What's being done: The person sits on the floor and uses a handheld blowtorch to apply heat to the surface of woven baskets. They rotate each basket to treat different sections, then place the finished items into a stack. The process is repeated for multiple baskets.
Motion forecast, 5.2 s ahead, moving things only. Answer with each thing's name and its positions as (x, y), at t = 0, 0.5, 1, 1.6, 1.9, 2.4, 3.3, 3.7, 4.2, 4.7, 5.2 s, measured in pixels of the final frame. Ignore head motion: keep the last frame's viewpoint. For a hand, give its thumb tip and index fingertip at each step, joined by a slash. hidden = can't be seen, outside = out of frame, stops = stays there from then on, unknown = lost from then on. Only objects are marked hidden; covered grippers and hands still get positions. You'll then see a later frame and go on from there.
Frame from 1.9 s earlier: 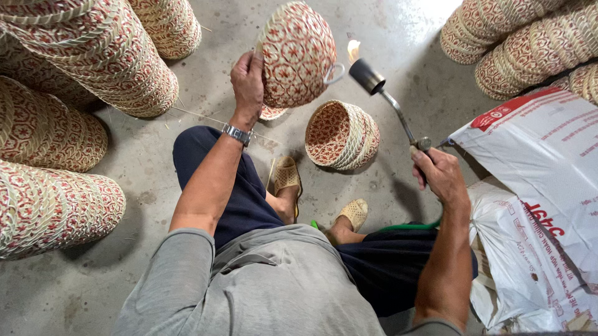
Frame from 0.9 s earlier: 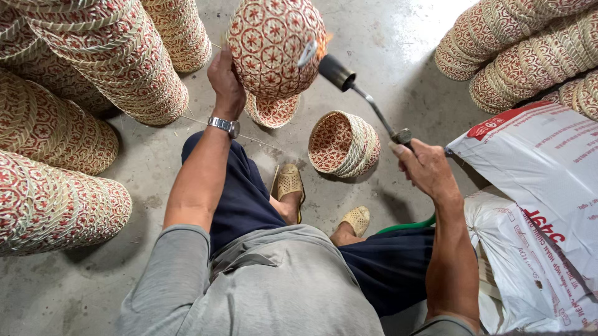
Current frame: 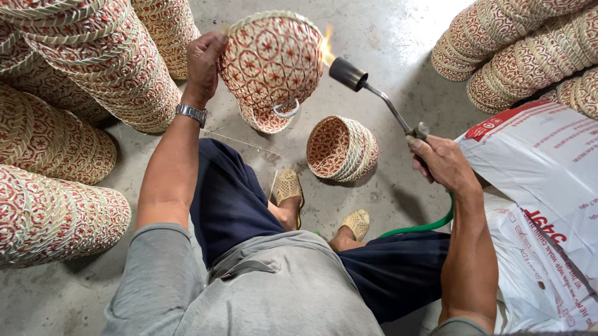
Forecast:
gas blowtorch: (389, 104) (369, 101) (376, 106) (349, 124) (355, 107) (393, 96) (362, 111) (374, 109) (362, 76) (378, 75) (374, 83)
red-patterned woven basket with loop: (272, 61) (285, 73) (284, 64) (279, 60) (291, 65) (283, 69) (294, 80) (272, 60) (306, 81) (320, 102) (331, 145)
left hand: (223, 35)/(227, 52) (258, 52)/(264, 59) (245, 58)/(253, 56) (243, 67)/(256, 59) (260, 68)/(272, 78) (226, 72)/(242, 66) (278, 99)/(282, 89) (278, 115)/(287, 106) (302, 136)/(305, 126) (326, 158)/(332, 148) (314, 111)/(299, 94)
right hand: (413, 139)/(414, 158) (398, 135)/(406, 157) (403, 143)/(410, 160) (377, 157)/(386, 173) (384, 140)/(393, 158) (417, 130)/(420, 151) (390, 147)/(397, 163) (396, 142)/(405, 161) (383, 110)/(389, 130) (356, 126)/(368, 136) (373, 131)/(385, 139)

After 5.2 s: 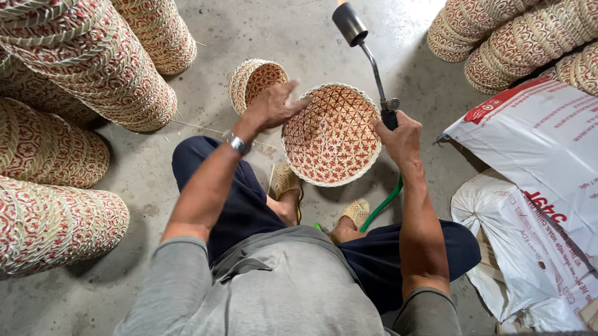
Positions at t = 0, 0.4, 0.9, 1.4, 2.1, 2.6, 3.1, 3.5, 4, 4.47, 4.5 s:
gas blowtorch: (375, 68) (354, 99) (333, 116) (352, 109) (341, 122) (363, 106) (373, 103) (375, 80) (351, 83) (333, 92) (340, 86)
red-patterned woven basket with loop: (331, 134) (327, 106) (313, 74) (287, 55) (280, 52) (281, 48) (289, 50) (303, 67) (312, 78) (321, 82) (322, 84)
left hand: (312, 100)/(297, 81) (285, 113)/(287, 115) (287, 109)/(282, 94) (273, 99)/(260, 88) (273, 96)/(261, 87) (261, 88)/(251, 76) (252, 71)/(247, 65) (262, 76)/(260, 78) (273, 78)/(271, 73) (273, 84)/(276, 54) (272, 87)/(278, 58)
right hand: (373, 119)/(386, 127) (379, 143)/(378, 143) (356, 151)/(364, 157) (366, 147)/(380, 153) (362, 157)/(371, 161) (380, 146)/(388, 159) (389, 141)/(394, 155) (389, 123)/(399, 137) (368, 122)/(382, 130) (353, 131)/(368, 140) (356, 126)/(370, 137)

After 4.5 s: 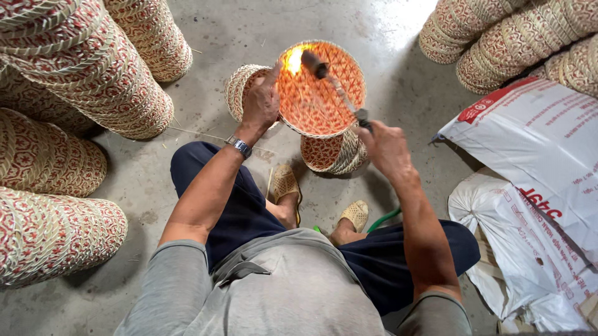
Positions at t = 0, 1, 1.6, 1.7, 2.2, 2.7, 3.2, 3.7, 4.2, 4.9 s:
gas blowtorch: (339, 91) (391, 114) (367, 113) (367, 112) (353, 124) (364, 119) (369, 95) (357, 103) (340, 124) (367, 99)
red-patterned woven basket with loop: (320, 89) (281, 97) (272, 85) (270, 83) (274, 73) (271, 67) (279, 78) (281, 77) (268, 68) (266, 62)
left hand: (272, 92)/(277, 64) (276, 95)/(276, 90) (224, 80)/(233, 82) (220, 83)/(227, 81) (234, 95)/(249, 85) (226, 83)/(236, 78) (244, 64)/(253, 67) (248, 81)/(255, 79) (240, 80)/(245, 69) (221, 65)/(233, 61)
right hand: (356, 130)/(370, 140) (412, 155)/(416, 172) (392, 148)/(398, 167) (392, 149)/(397, 166) (382, 158)/(387, 175) (389, 157)/(391, 174) (393, 133)/(398, 154) (378, 135)/(387, 152) (371, 152)/(381, 163) (395, 136)/(400, 156)

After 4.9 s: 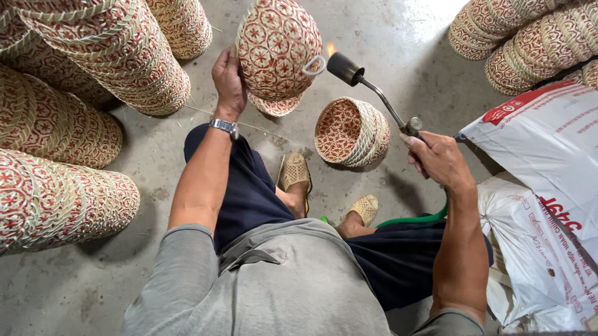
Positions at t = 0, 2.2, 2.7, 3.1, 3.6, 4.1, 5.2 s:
gas blowtorch: (381, 95) (389, 75) (391, 76) (397, 74) (396, 69) (412, 64) (417, 95)
red-patterned woven basket with loop: (278, 49) hidden hidden hidden outside outside hidden
right hand: (407, 136)/(410, 157) (405, 117)/(407, 136) (407, 119)/(411, 136) (412, 119)/(414, 137) (409, 114)/(412, 132) (419, 109)/(420, 128) (402, 129)/(407, 138)

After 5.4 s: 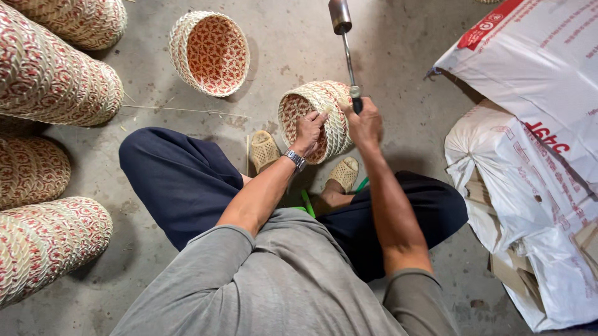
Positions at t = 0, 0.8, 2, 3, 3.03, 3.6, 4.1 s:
gas blowtorch: (349, 61) (331, 87) (330, 45) (346, 57) (342, 57) (297, 90) (318, 77)
short stack of nested woven baskets: (318, 121) (297, 141) (312, 152) (308, 132) (308, 134) (325, 159) (325, 159)
red-patterned woven basket with loop: (303, 125) (289, 143) (284, 93) (221, 58) (214, 56) (188, 36) (178, 28)
left hand: (326, 112)/(325, 121) (316, 125)/(317, 132) (289, 95)/(301, 99) (187, 64)/(204, 57) (176, 60)/(193, 53) (129, 51)/(140, 43) (93, 29)/(112, 17)
right hand: (343, 105)/(354, 113) (323, 123)/(340, 118) (305, 101)/(328, 104) (349, 106)/(350, 109) (348, 108)/(349, 112) (334, 127)/(343, 129) (351, 118)/(361, 132)

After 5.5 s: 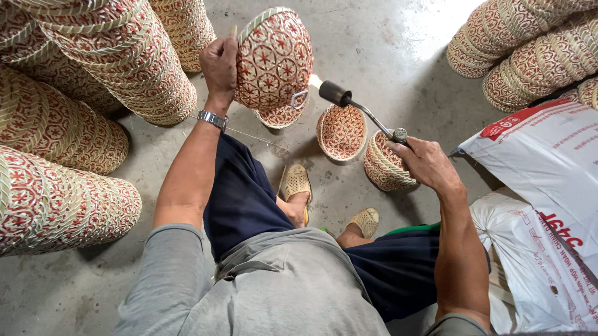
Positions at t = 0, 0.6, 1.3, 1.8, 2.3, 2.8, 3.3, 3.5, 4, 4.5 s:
gas blowtorch: (369, 114) (355, 100) (372, 113) (398, 99) (386, 95) (373, 108) (386, 93) (386, 92) (373, 65) (386, 59)
red-patterned woven basket with loop: (273, 60) (293, 67) (276, 51) (289, 69) (286, 65) (283, 64) (273, 63) (275, 51) (297, 67) (312, 82)
left hand: (232, 36)/(235, 60) (266, 66)/(276, 71) (232, 67)/(245, 56) (238, 45)/(248, 53) (240, 40)/(251, 50) (246, 56)/(256, 66) (279, 81)/(280, 87) (291, 96)/(289, 94) (304, 125)/(304, 117) (319, 141)/(325, 128)
right hand: (393, 143)/(400, 152) (382, 135)/(389, 142) (395, 147)/(404, 160) (421, 133)/(420, 152) (413, 130)/(420, 150) (398, 143)/(404, 159) (410, 129)/(419, 147) (410, 126)/(421, 146) (394, 97)/(402, 120) (376, 106)/(387, 121)

